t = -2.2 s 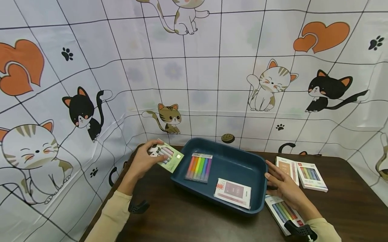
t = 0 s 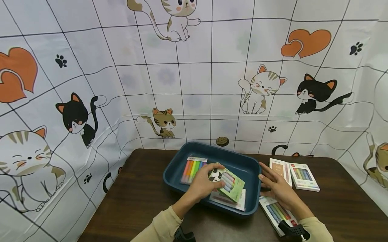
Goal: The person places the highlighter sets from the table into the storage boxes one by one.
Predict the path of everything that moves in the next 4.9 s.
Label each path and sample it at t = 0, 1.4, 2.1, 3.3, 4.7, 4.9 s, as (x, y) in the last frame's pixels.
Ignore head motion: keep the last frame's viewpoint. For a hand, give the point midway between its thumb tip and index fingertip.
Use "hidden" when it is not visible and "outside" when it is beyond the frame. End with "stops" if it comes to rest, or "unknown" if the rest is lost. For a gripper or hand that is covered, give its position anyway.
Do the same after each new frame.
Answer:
green cow-print highlighter pack: (227, 183) (228, 195) stops
left hand: (222, 175) (224, 174) (207, 169) (167, 156) (169, 164) (169, 165)

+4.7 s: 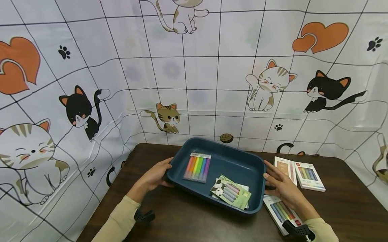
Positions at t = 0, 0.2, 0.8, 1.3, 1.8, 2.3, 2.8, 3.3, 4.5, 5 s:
right hand: (262, 167) (262, 167) (278, 166) (298, 164) (308, 168) (306, 171) (304, 172) (295, 174) (305, 176) (304, 176)

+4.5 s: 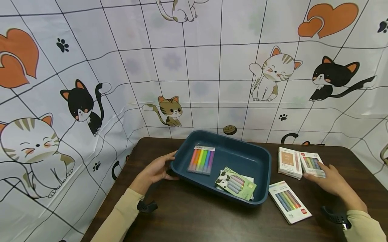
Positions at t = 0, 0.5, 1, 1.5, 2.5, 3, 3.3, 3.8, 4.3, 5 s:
white box of pastel highlighters: (313, 165) (312, 165) (313, 165) (316, 164) (299, 147) (259, 154) (242, 163) (234, 171) (231, 177) (231, 177)
right hand: (310, 167) (309, 167) (309, 168) (315, 167) (296, 151) (259, 161) (244, 170) (235, 177) (243, 168) (256, 160)

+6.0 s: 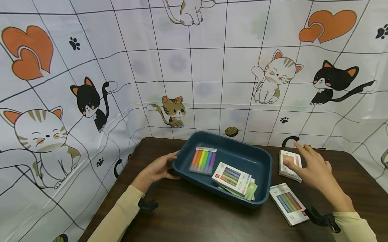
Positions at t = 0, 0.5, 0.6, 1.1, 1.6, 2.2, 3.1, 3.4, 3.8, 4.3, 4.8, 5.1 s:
white and orange highlighter box: (290, 165) (290, 165) (290, 165) (289, 165) (291, 163) (291, 163) (289, 163) (291, 164) (293, 161) (276, 154) (261, 155) (257, 154)
right hand: (287, 151) (288, 154) (288, 154) (283, 156) (283, 159) (283, 162) (286, 164) (288, 164) (289, 160) (276, 154) (262, 157) (260, 158)

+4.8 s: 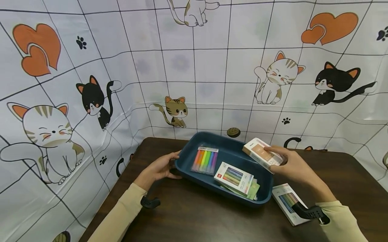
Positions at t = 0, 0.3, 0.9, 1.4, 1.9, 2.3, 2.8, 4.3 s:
white and orange highlighter box: (263, 154) (260, 154) (257, 155) (247, 154) (237, 162) stops
right hand: (264, 157) (262, 158) (258, 157) (248, 156) (244, 154) (247, 152) (250, 153) (282, 168)

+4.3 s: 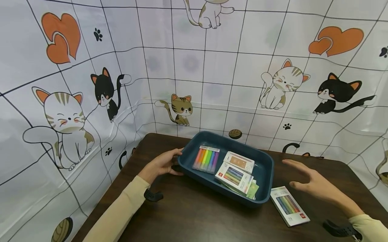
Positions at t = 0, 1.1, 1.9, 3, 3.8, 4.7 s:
long white box of pastel highlighters: (289, 206) (289, 206) (288, 205) (286, 204) (288, 206) (298, 190)
right hand: (282, 171) (282, 199) (277, 210) (275, 206) (280, 208) (291, 193)

